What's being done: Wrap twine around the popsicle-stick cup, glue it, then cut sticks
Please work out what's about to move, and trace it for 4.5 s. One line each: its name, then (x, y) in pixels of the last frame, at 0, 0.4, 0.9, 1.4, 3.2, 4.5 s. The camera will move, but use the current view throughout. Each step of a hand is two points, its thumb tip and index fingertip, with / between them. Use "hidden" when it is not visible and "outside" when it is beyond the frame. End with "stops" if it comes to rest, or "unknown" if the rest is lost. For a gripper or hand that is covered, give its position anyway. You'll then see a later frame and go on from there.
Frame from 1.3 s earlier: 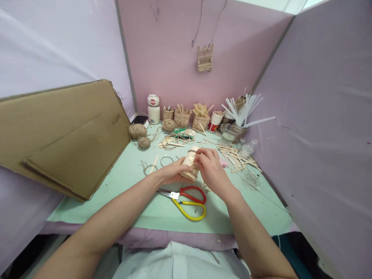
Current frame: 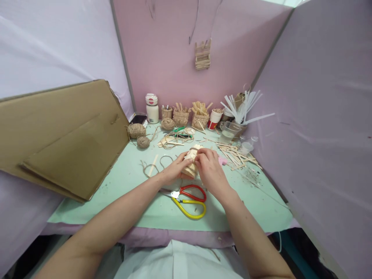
popsicle-stick cup: (191, 162) (192, 162) (192, 159) (190, 156) (182, 145) (181, 146)
pink hot glue gun: (222, 161) (222, 161) (220, 162) (219, 162) (213, 164) (209, 164)
left hand: (193, 159)/(195, 154) (194, 159)/(196, 156) (192, 157)/(192, 154) (190, 156)/(189, 152) (182, 152)/(177, 140) (183, 152)/(175, 140)
right hand: (197, 160)/(194, 161) (197, 161)/(193, 161) (204, 158)/(200, 158) (222, 162)/(224, 168) (209, 168)/(203, 173) (203, 170)/(202, 174)

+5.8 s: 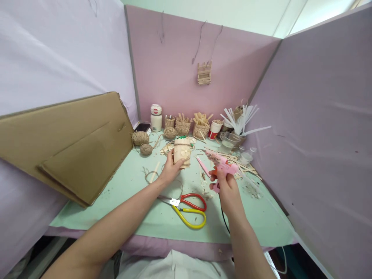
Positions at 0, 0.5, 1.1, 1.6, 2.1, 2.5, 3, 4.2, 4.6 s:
popsicle-stick cup: (182, 153) (182, 154) (185, 156) (185, 155) (185, 155) (186, 157) (187, 156) (190, 160) (190, 160)
left hand: (183, 158)/(178, 149) (184, 157)/(180, 150) (187, 161)/(181, 151) (188, 163)/(181, 151) (188, 163)/(180, 150) (188, 165)/(182, 152) (188, 162)/(184, 154) (188, 164)/(187, 157) (190, 166)/(188, 157)
right hand: (218, 168)/(212, 171) (218, 169)/(220, 175) (196, 161)/(193, 161) (194, 160)/(193, 163) (192, 160)/(192, 162) (197, 156)/(198, 156) (198, 168)/(194, 161) (197, 165)/(192, 164) (195, 167)/(190, 166)

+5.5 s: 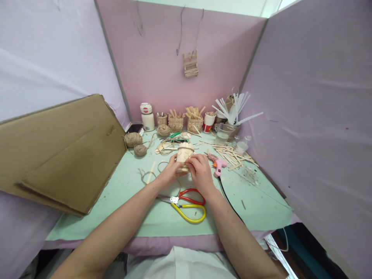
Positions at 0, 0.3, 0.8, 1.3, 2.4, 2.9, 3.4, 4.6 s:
popsicle-stick cup: (184, 157) (185, 157) (183, 159) (183, 162) (177, 154) (168, 150) (167, 149) (170, 151)
pink hot glue gun: (219, 164) (219, 164) (219, 164) (219, 164) (217, 161) (217, 157) (203, 166) (202, 165)
left hand: (185, 163)/(183, 154) (183, 161)/(183, 154) (186, 165)/(186, 155) (186, 163)/(186, 157) (180, 156)/(176, 147) (170, 150)/(167, 143) (171, 151)/(168, 144) (175, 152)/(170, 144)
right hand: (189, 162)/(185, 163) (189, 162)/(186, 163) (190, 163)/(187, 165) (191, 163)/(187, 165) (214, 165)/(217, 170) (213, 161)/(215, 164) (200, 172)/(203, 170) (199, 172)/(203, 172)

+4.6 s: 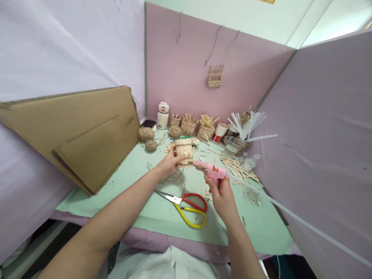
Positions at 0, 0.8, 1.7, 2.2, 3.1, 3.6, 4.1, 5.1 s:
popsicle-stick cup: (184, 152) (185, 152) (186, 155) (188, 155) (189, 158) stops
pink hot glue gun: (213, 171) (212, 171) (224, 169) (223, 175) (226, 176) stops
left hand: (189, 154)/(184, 145) (190, 155)/(183, 145) (189, 155)/(186, 150) (190, 155)/(187, 151) (192, 158)/(188, 154) (192, 157)/(189, 155) (192, 158)/(189, 155) (196, 169)/(192, 155)
right hand: (209, 178)/(212, 178) (209, 179)/(214, 180) (221, 167)/(219, 173) (223, 170)/(225, 172) (198, 162)/(196, 164) (195, 164)/(195, 166) (197, 166)/(193, 167) (198, 168)/(199, 163)

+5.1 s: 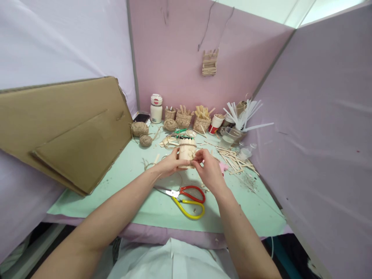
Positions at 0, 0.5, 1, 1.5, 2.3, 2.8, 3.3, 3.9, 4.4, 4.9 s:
popsicle-stick cup: (187, 153) (187, 153) (188, 153) (187, 151) (188, 149) (188, 147) (185, 147) (186, 148) (192, 152) (180, 136)
left hand: (192, 162)/(187, 148) (191, 160)/(189, 149) (190, 159)/(188, 148) (188, 155)/(187, 148) (183, 153)/(191, 148) (181, 149)/(190, 147) (179, 147)/(188, 148) (183, 153)/(191, 150) (187, 150)/(192, 144) (180, 144)/(179, 136)
right hand: (195, 161)/(195, 157) (196, 160)/(192, 160) (197, 159)/(193, 160) (194, 169)/(192, 157) (201, 167)/(202, 158) (195, 172)/(199, 162) (193, 172)/(195, 163) (198, 171)/(201, 165) (189, 165)/(201, 157) (196, 163)/(205, 157)

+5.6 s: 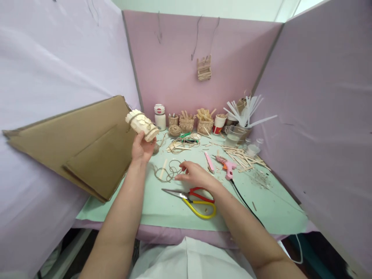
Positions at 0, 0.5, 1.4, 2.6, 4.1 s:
popsicle-stick cup: (142, 126) (139, 127) (177, 151) (179, 150) (172, 143)
length of jute twine: (169, 171) (179, 164) (197, 169) (198, 170) (190, 173)
left hand: (144, 130)/(144, 127) (141, 130)/(140, 128) (176, 158)/(171, 139) (167, 169)/(169, 165) (175, 148)/(175, 142)
right hand: (177, 176)/(180, 169) (212, 105)/(211, 111) (222, 133)/(220, 137) (210, 147)/(209, 149) (191, 164)/(189, 162)

